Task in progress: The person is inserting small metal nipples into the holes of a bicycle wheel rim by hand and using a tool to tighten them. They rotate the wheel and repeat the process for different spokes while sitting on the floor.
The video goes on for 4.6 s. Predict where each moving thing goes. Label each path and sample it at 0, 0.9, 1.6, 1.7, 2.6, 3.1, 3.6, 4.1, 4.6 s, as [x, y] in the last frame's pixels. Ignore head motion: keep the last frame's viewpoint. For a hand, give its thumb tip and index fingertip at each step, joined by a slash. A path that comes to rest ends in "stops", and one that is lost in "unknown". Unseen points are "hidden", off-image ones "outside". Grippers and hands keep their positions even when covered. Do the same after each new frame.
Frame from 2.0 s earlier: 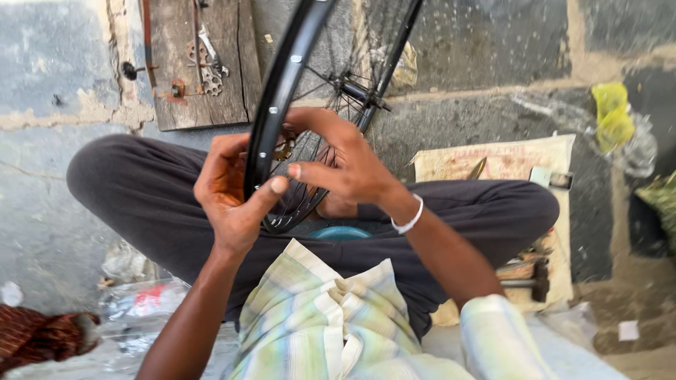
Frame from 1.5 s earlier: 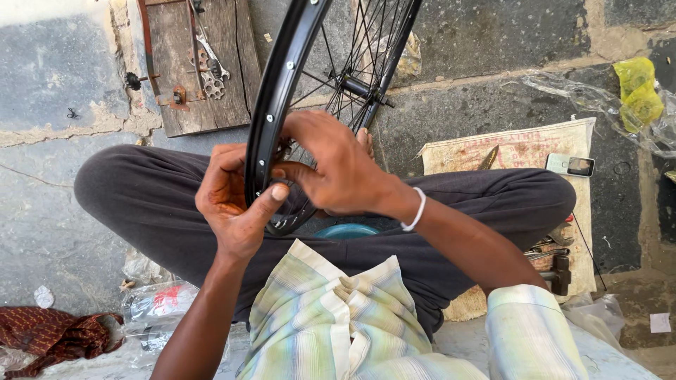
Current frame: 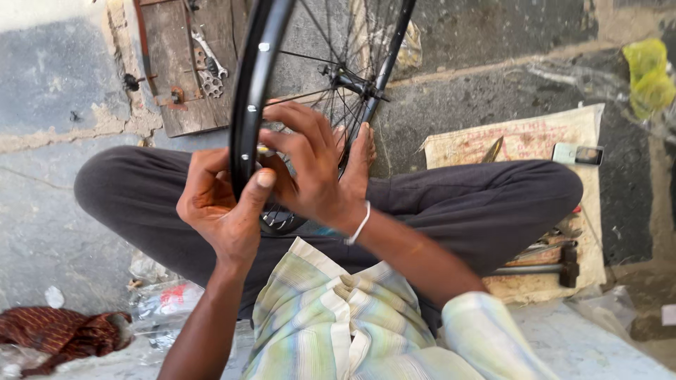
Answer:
black spoked bicycle wheel: [351, 82] [342, 86] [355, 85] [356, 85] [340, 111] [333, 106] [329, 94] [333, 103] [340, 105]
small round brass spoke wrench: [263, 150] [279, 146] [282, 155] [286, 151] hidden hidden hidden [281, 138] [280, 139]
left hand: [271, 172]/[244, 143] [282, 172]/[257, 146] [283, 175]/[260, 155] [287, 179]/[263, 146] [308, 185]/[270, 120] [309, 182]/[276, 134] [291, 205]/[266, 162] [268, 179]/[244, 136] [275, 184]/[256, 137]
right hand: [258, 156]/[266, 133] [295, 175]/[274, 131] [285, 174]/[266, 144] [285, 162]/[280, 138] [307, 156]/[313, 126] [294, 149]/[299, 121] [310, 126]/[306, 111] [285, 152]/[282, 122] [266, 156]/[271, 128]

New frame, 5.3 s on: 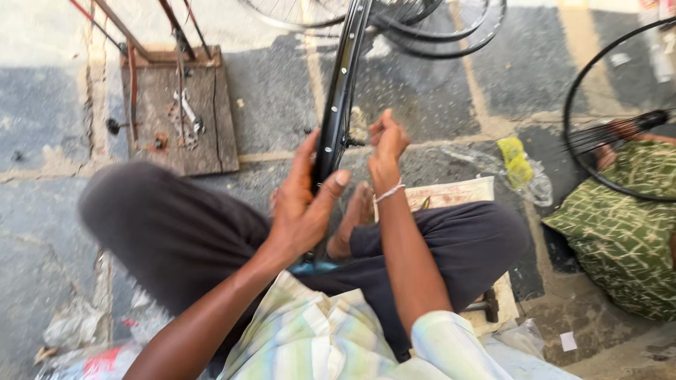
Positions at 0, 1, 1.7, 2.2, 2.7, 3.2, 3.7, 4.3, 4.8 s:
black spoked bicycle wheel: [338, 137] [360, 137] [348, 143] [340, 134] [348, 134] [348, 133] [341, 137] [352, 140] [337, 119]
left hand: [343, 173]/[322, 130] [338, 127]/[316, 133] [312, 129]/[316, 127] [312, 129]/[314, 127] [313, 124]/[311, 127] [310, 123]/[311, 128] [315, 122]/[316, 120] [332, 168]/[320, 125] [326, 96]/[304, 129]
right hand: [391, 109]/[385, 116] [400, 122]/[385, 108] [388, 121]/[383, 113] [367, 165]/[365, 173] [375, 125]/[369, 127] [374, 135]/[371, 137] [370, 135]/[367, 136] [373, 132]/[372, 138] [358, 118]/[356, 134]

